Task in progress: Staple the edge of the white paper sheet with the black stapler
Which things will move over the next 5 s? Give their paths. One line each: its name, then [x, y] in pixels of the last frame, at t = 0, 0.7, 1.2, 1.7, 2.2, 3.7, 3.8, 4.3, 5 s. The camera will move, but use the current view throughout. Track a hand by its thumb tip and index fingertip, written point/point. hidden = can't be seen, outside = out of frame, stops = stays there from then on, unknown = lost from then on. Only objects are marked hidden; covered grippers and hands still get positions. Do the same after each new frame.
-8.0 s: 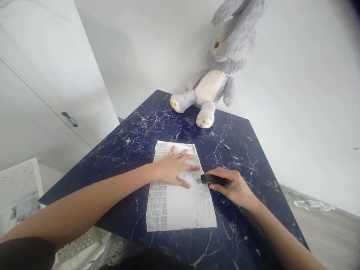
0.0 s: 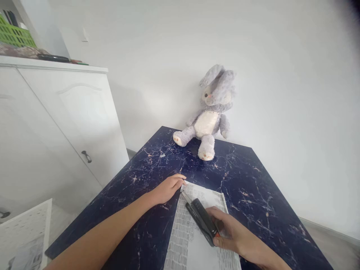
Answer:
black stapler: [202, 221] [193, 194] [201, 213] [205, 220] [205, 220] [199, 214] [199, 215] [201, 216] [207, 236]
white printed paper sheet: [202, 232] [199, 245] [201, 239] stops
left hand: [183, 180]/[189, 184] [183, 176]/[186, 178] [182, 174]/[178, 172] [193, 187]/[191, 184] [163, 158]/[163, 158] [186, 208]/[191, 207] [187, 208]/[191, 206] [186, 212]/[191, 212] [199, 248]/[204, 216]
right hand: [209, 236]/[204, 218] [203, 199]/[187, 186] [201, 221]/[201, 210] [206, 199]/[198, 192] [238, 186]/[237, 186] [198, 217]/[200, 216] [198, 217]/[200, 217] [198, 218]/[202, 218] [206, 252]/[202, 234]

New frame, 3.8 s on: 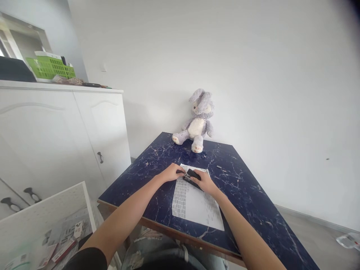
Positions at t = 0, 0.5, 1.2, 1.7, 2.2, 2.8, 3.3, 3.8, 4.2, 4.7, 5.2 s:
black stapler: [193, 178] [194, 178] [197, 179] [231, 191] [214, 198] [206, 194] [203, 187] [204, 184] [200, 187] [202, 187] [182, 166]
white printed paper sheet: [196, 197] [196, 197] [196, 197] [195, 191] [183, 179] [181, 176] [180, 177] [180, 178] [181, 180] [181, 181] [178, 180]
left hand: [185, 174]/[188, 174] [184, 175]/[188, 176] [192, 182]/[194, 171] [197, 196]/[201, 184] [196, 195]/[200, 186] [195, 193]/[200, 193] [192, 186]/[197, 187] [194, 190]/[199, 188] [194, 191]/[199, 187] [193, 193]/[195, 182] [176, 155]/[174, 161]
right hand: [192, 176]/[193, 178] [192, 176]/[194, 179] [195, 179]/[193, 178] [228, 189]/[233, 193] [212, 198]/[216, 200] [207, 196]/[212, 198] [202, 188]/[205, 191] [202, 192]/[201, 190] [200, 184]/[201, 189] [204, 194]/[201, 193] [181, 165]/[183, 164]

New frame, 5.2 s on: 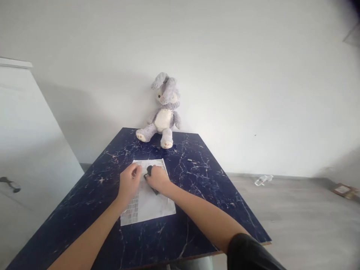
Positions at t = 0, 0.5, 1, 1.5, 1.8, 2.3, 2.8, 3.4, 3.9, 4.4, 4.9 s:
black stapler: [151, 177] [132, 189] [132, 189] [132, 189] [132, 189] [132, 189] [140, 189] [137, 182] [165, 181] [165, 187] [164, 178]
white printed paper sheet: [148, 192] [190, 197] [176, 197] [131, 201] [133, 213] [130, 207] [129, 205] [129, 205] [156, 203] [151, 208] [151, 208]
left hand: [141, 166]/[139, 173] [144, 167]/[139, 176] [111, 158]/[109, 166] [90, 161]/[92, 171] [98, 159]/[99, 171] [101, 159]/[98, 169] [134, 164]/[128, 171] [118, 158]/[114, 166] [154, 172]/[157, 171] [149, 163]/[156, 168] [146, 162]/[153, 166]
right hand: [149, 174]/[152, 171] [199, 163]/[197, 164] [166, 164]/[170, 158] [125, 168]/[116, 165] [137, 175]/[127, 172] [137, 167]/[130, 167] [145, 190]/[146, 191] [141, 186]/[141, 184] [169, 186]/[170, 183] [172, 191]/[168, 189] [168, 183]/[157, 174]

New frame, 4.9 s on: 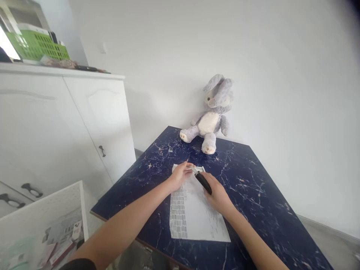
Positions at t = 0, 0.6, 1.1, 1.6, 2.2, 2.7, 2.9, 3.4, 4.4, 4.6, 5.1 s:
black stapler: [203, 182] [202, 183] [203, 188] [204, 189] [211, 194] [212, 191] stops
left hand: [188, 161]/[194, 167] [187, 160]/[186, 159] [206, 180]/[208, 174] [189, 175]/[191, 169] [171, 154]/[173, 150] [195, 174]/[195, 173] [201, 184]/[201, 183] [203, 185]/[205, 185] [203, 184]/[205, 181] [202, 184]/[205, 183] [201, 186]/[204, 183]
right hand: [207, 189]/[197, 176] [206, 189]/[201, 182] [206, 184]/[198, 176] [232, 177]/[228, 178] [210, 194]/[209, 192] stops

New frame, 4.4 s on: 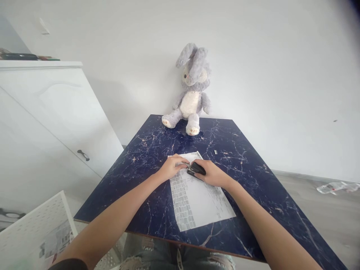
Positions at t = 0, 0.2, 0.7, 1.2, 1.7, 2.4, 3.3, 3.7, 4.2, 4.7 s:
black stapler: [197, 170] [197, 170] [197, 170] [194, 179] [218, 160] [203, 174] [200, 173] [198, 172] [197, 172] [211, 164]
white printed paper sheet: [196, 193] [196, 193] [196, 193] [196, 193] [197, 190] [186, 188] [183, 194] stops
left hand: [187, 166]/[190, 163] [187, 166]/[189, 165] [186, 168]/[189, 165] [190, 183]/[190, 170] [188, 176]/[191, 162] [189, 183]/[193, 164] [188, 192]/[196, 170] [190, 192]/[197, 169] [189, 191]/[195, 167] [185, 169]/[188, 162]
right hand: [196, 174]/[195, 171] [196, 174]/[195, 171] [196, 173]/[196, 171] [192, 183]/[187, 180] [211, 163]/[212, 162] [197, 180]/[196, 176] [193, 176]/[194, 175] [195, 163]/[195, 170] [193, 165]/[194, 170] [204, 169]/[207, 167]

